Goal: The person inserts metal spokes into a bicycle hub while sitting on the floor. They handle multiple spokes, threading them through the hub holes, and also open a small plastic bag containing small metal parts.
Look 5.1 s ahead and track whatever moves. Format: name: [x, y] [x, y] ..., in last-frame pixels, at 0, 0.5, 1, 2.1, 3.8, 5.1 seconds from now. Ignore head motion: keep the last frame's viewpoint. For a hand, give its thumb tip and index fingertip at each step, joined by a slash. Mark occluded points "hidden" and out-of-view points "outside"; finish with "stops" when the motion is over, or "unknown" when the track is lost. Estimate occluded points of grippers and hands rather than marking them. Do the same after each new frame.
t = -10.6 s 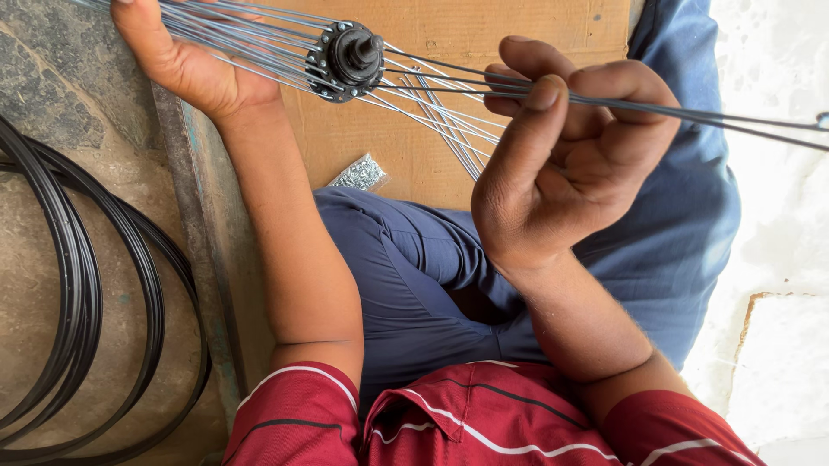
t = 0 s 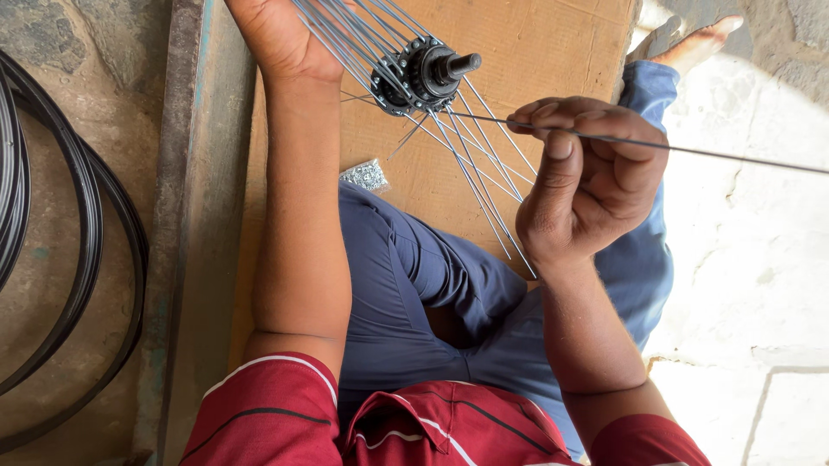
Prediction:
black bicycle hub with spokes: hidden hidden hidden [506, 179] [414, 101] [406, 100]
right hand: [559, 136]/[587, 123] [473, 132]/[490, 86] [508, 85]/[502, 54] [539, 129]/[463, 141] [471, 191]/[471, 183] [465, 186]/[472, 177]

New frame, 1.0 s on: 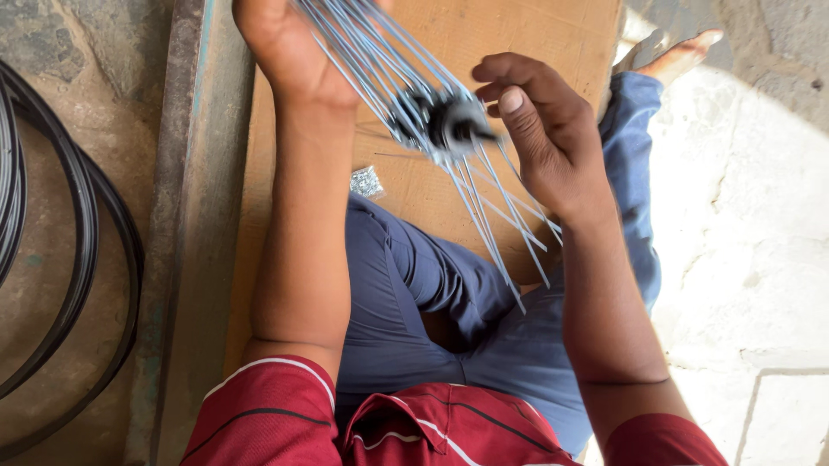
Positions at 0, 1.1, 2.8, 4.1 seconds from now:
black bicycle hub with spokes: hidden [496, 183] [406, 112] [398, 111]
right hand: [497, 95]/[490, 66] [527, 138]/[454, 149] [463, 199]/[462, 191] [456, 194]/[463, 186]

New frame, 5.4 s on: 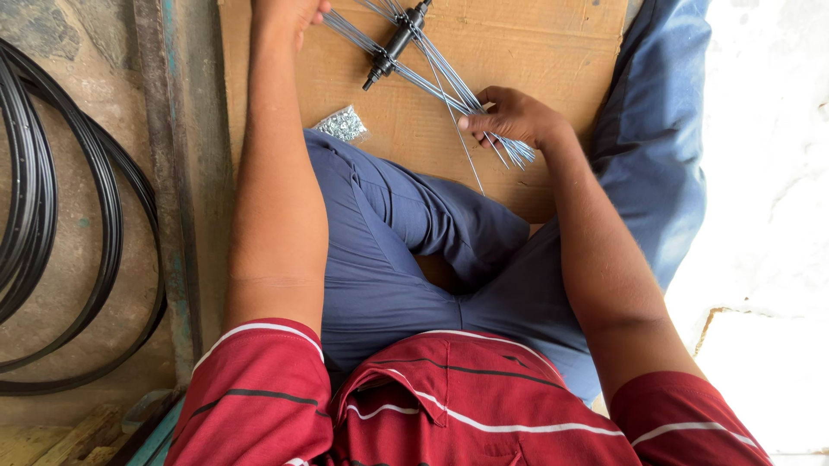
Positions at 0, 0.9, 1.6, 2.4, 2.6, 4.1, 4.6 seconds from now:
black bicycle hub with spokes: [396, 44] [409, 37] [545, 151] [649, 278] [708, 300] [659, 268] [659, 268]
left hand: outside/[323, 0] outside/[357, 46] [458, 18]/[490, 21] unknown
right hand: [458, 122]/[472, 110] [480, 116]/[497, 103] [649, 255]/[663, 232] [618, 351]/[624, 348] [629, 327]/[633, 329] [645, 308]/[645, 298] [595, 309]/[593, 306]

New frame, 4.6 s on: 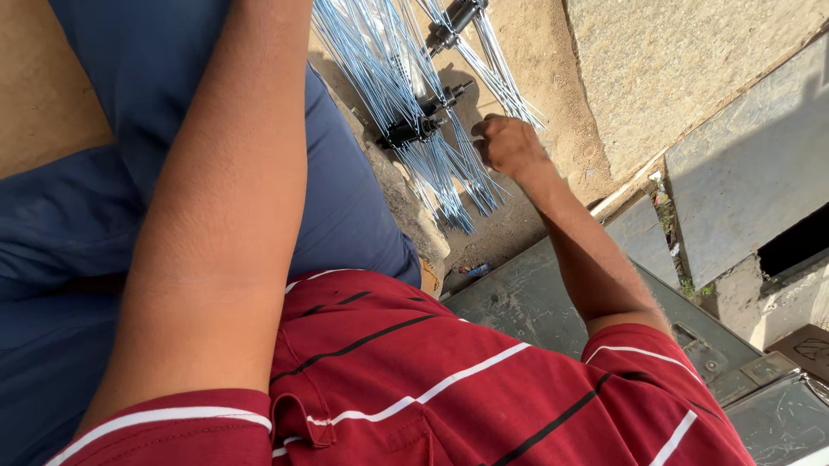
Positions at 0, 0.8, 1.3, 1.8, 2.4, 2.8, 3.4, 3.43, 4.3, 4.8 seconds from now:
right hand: [484, 141]/[485, 137] [493, 176]/[511, 166] outside outside outside outside outside outside outside outside

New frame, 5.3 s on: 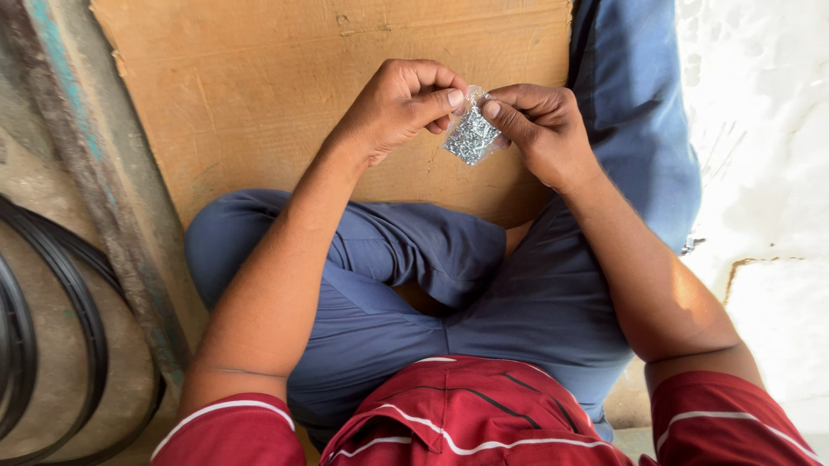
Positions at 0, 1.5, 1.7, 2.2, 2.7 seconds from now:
small plastic bag of metal parts: [473, 131] [456, 117] [451, 113] [453, 98] [470, 104]
right hand: [487, 107]/[477, 105] [469, 117]/[465, 106] [476, 108]/[486, 82] [461, 107]/[466, 101] [474, 96]/[473, 101]

